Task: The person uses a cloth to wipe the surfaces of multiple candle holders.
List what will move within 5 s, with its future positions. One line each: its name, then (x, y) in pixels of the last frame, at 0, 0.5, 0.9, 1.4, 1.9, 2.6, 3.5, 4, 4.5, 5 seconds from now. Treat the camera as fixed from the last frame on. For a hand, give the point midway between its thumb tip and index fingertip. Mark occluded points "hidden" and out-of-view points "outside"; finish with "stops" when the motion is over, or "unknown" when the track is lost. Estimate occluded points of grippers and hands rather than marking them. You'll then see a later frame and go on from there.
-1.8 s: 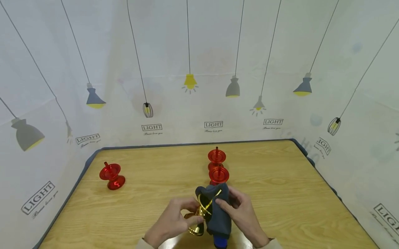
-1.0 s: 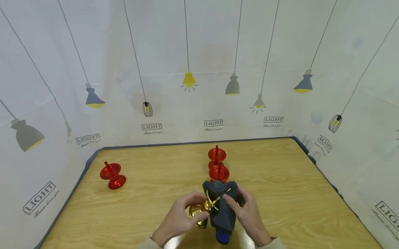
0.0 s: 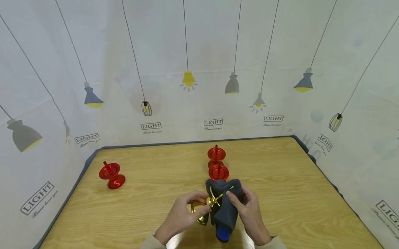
gold candle holder: (209, 203) (208, 205) (208, 211) (207, 204) (209, 213) (209, 203) (209, 203) (209, 210) (208, 203) (208, 211)

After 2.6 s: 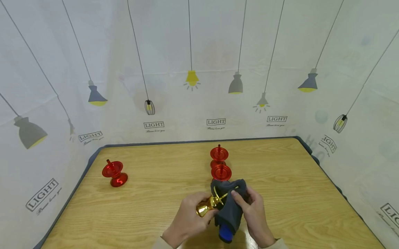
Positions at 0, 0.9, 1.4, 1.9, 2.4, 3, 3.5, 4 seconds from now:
left hand: (216, 202) (214, 200) (214, 204) (213, 200) (213, 205) (213, 206) (207, 195) (210, 196)
right hand: (231, 185) (231, 185) (228, 187) (229, 183) (227, 187) (226, 186) (222, 186) (218, 186)

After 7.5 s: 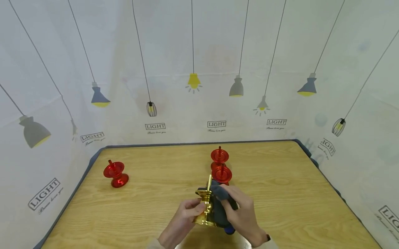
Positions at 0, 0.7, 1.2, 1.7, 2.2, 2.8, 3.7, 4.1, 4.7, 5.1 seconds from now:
dark gray and blue cloth: (221, 204) (219, 197) (223, 205) (218, 197) (221, 204) (214, 198) (216, 197) (219, 203) (215, 196) (219, 203)

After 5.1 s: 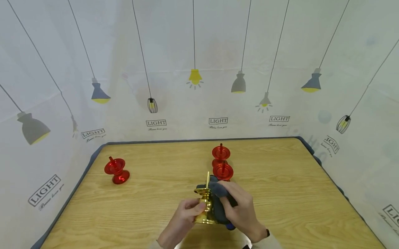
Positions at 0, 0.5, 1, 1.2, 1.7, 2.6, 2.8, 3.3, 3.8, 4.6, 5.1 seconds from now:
gold candle holder: (206, 201) (208, 200) (206, 201) (205, 203) (208, 202) (207, 201) (204, 203) (202, 203) (204, 204) (201, 194) (202, 198)
dark gray and blue cloth: (220, 201) (218, 194) (221, 200) (222, 203) (217, 193) (216, 192) (213, 194) (216, 200) (212, 196) (218, 208) (218, 213)
left hand: (208, 201) (210, 200) (209, 200) (208, 201) (211, 199) (209, 199) (209, 201) (205, 199) (206, 201) (203, 190) (204, 193)

